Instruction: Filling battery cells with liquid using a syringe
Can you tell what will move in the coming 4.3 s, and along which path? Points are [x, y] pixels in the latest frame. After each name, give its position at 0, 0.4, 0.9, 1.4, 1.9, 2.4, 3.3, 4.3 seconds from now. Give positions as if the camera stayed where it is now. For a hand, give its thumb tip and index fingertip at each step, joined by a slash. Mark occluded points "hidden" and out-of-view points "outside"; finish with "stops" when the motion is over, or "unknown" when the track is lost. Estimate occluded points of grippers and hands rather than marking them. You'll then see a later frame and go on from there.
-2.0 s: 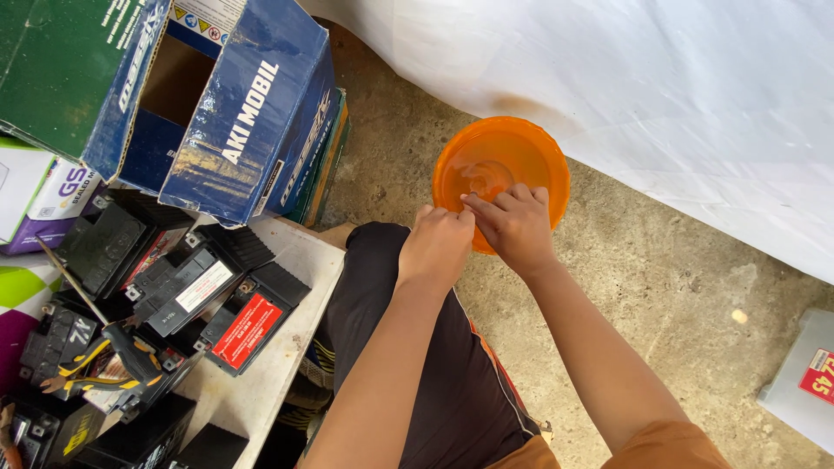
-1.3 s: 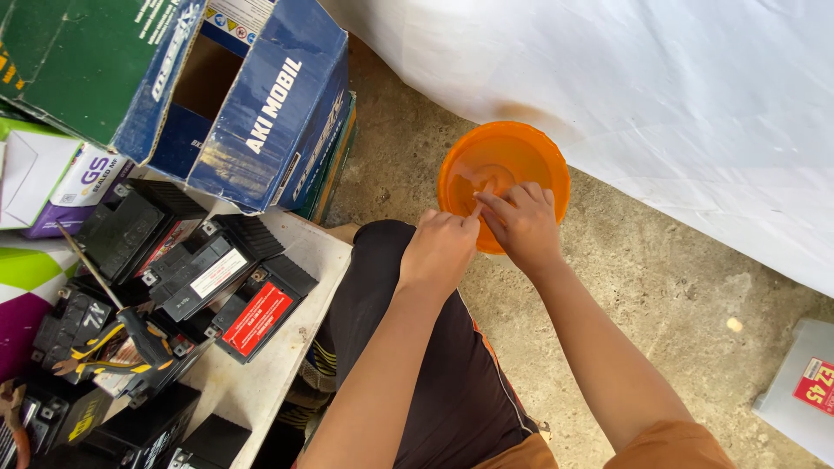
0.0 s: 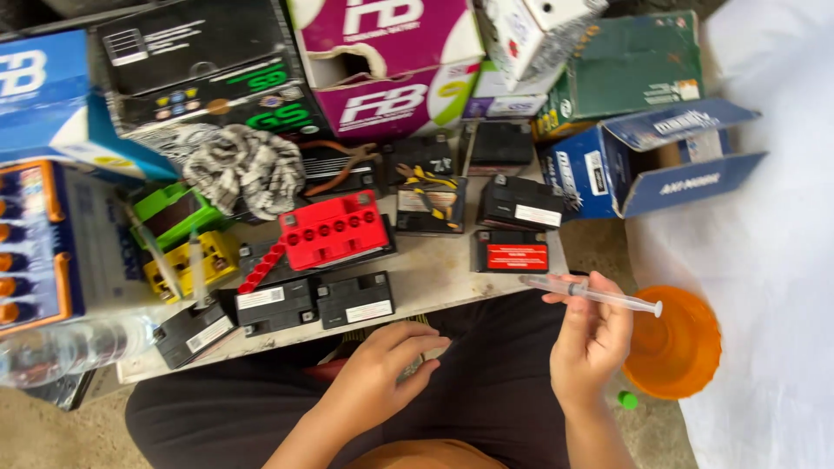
clear plastic syringe without needle: [593, 294] [440, 222] [372, 202] [341, 190] [345, 203] [350, 199] [342, 209] [344, 213]
left hand: [432, 369]/[444, 344] [323, 324]/[325, 303] [295, 269]/[288, 250] [295, 184]/[294, 166] [314, 186]/[323, 180] [319, 201]/[318, 163] [352, 231]/[332, 170] [340, 229]/[337, 181]
right hand: [573, 301]/[593, 277] [421, 236]/[426, 204] [359, 214]/[358, 186] [333, 210]/[327, 181] [340, 220]/[330, 189] [446, 241]/[473, 198] [463, 211]/[476, 185] [467, 206]/[478, 183]

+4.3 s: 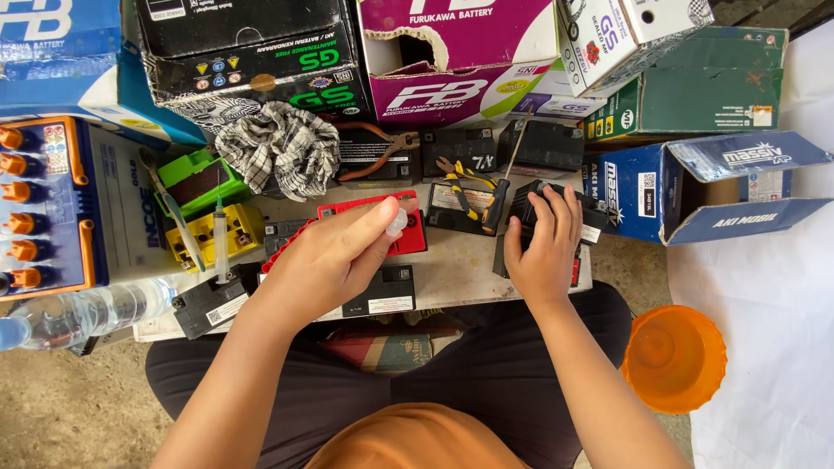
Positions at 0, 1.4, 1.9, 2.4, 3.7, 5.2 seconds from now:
left hand: [387, 237]/[400, 193] [394, 234]/[407, 209] [392, 232]/[407, 206] [395, 231]/[408, 205] [408, 232]/[413, 207] [402, 228]/[409, 211]

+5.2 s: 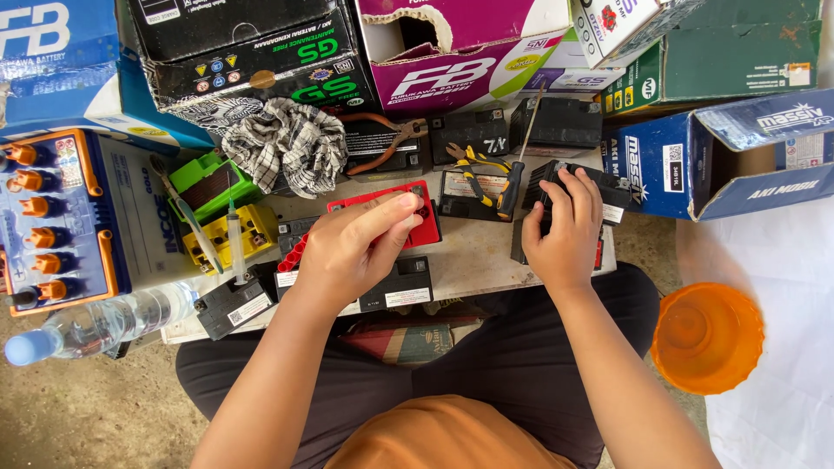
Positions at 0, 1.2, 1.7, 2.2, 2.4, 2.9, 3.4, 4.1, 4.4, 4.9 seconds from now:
left hand: [406, 215]/[411, 198] [434, 234]/[426, 178] [388, 208]/[382, 148] [395, 196]/[391, 148] [390, 197]/[383, 146] [389, 197]/[374, 164] [388, 201]/[364, 176] [388, 200]/[353, 181] stops

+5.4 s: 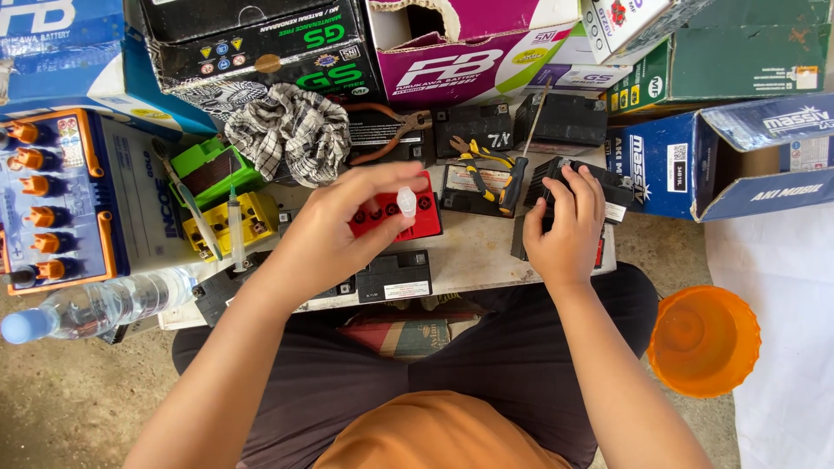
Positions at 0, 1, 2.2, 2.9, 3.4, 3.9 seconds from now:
clear plastic syringe without needle: [407, 203] [364, 177] [389, 192] [394, 194] [394, 197] [362, 187]
left hand: [399, 224]/[417, 171] [376, 202]/[348, 139] [394, 216]/[403, 191] [395, 206]/[407, 198] [397, 210]/[409, 202] [378, 195]/[354, 148]

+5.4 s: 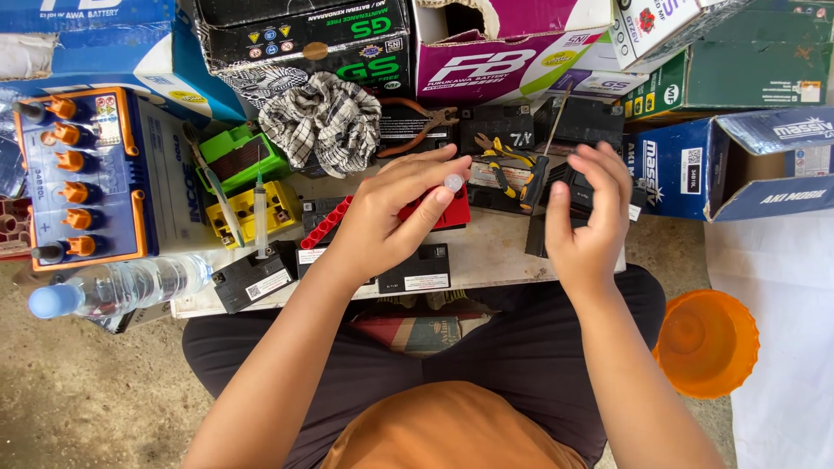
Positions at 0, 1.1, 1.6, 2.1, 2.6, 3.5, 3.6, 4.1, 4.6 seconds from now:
clear plastic syringe without needle: [451, 185] [451, 180] [453, 179] [450, 184] [468, 173] [473, 181] [472, 180] [476, 176] [479, 171]
left hand: [450, 192]/[470, 164] [453, 195]/[454, 175] [456, 197]/[455, 174] [448, 204]/[456, 178] [472, 198]/[476, 173] [468, 199]/[478, 174] [468, 198]/[476, 174] [472, 199]/[473, 174] [441, 225]/[419, 153]
right hand: [561, 181]/[571, 156] [451, 188]/[452, 173] [455, 182]/[451, 165] [454, 190]/[451, 169] [471, 180]/[469, 158] [475, 184]/[476, 165] [474, 182]/[477, 164] [475, 180]/[483, 159] [473, 187]/[471, 165]

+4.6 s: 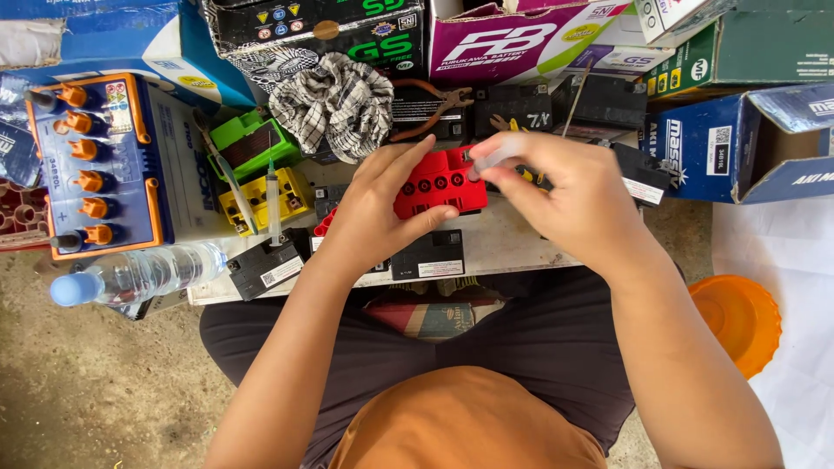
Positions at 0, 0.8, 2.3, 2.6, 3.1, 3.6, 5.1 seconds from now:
clear plastic syringe without needle: [495, 159] [493, 154] [449, 168] [449, 172] [524, 177] [642, 286] [718, 360]
left hand: [454, 215]/[431, 140] [455, 220]/[426, 138] [450, 214]/[420, 129] [448, 213]/[416, 129] [437, 231]/[389, 169] [582, 325]/[603, 301] [668, 368]/[678, 361]
right hand: [489, 176]/[487, 152] [482, 178]/[532, 98] [437, 175]/[439, 147] [435, 176]/[433, 148] [520, 185]/[581, 130] [623, 298]/[624, 296] [708, 366]/[718, 361]

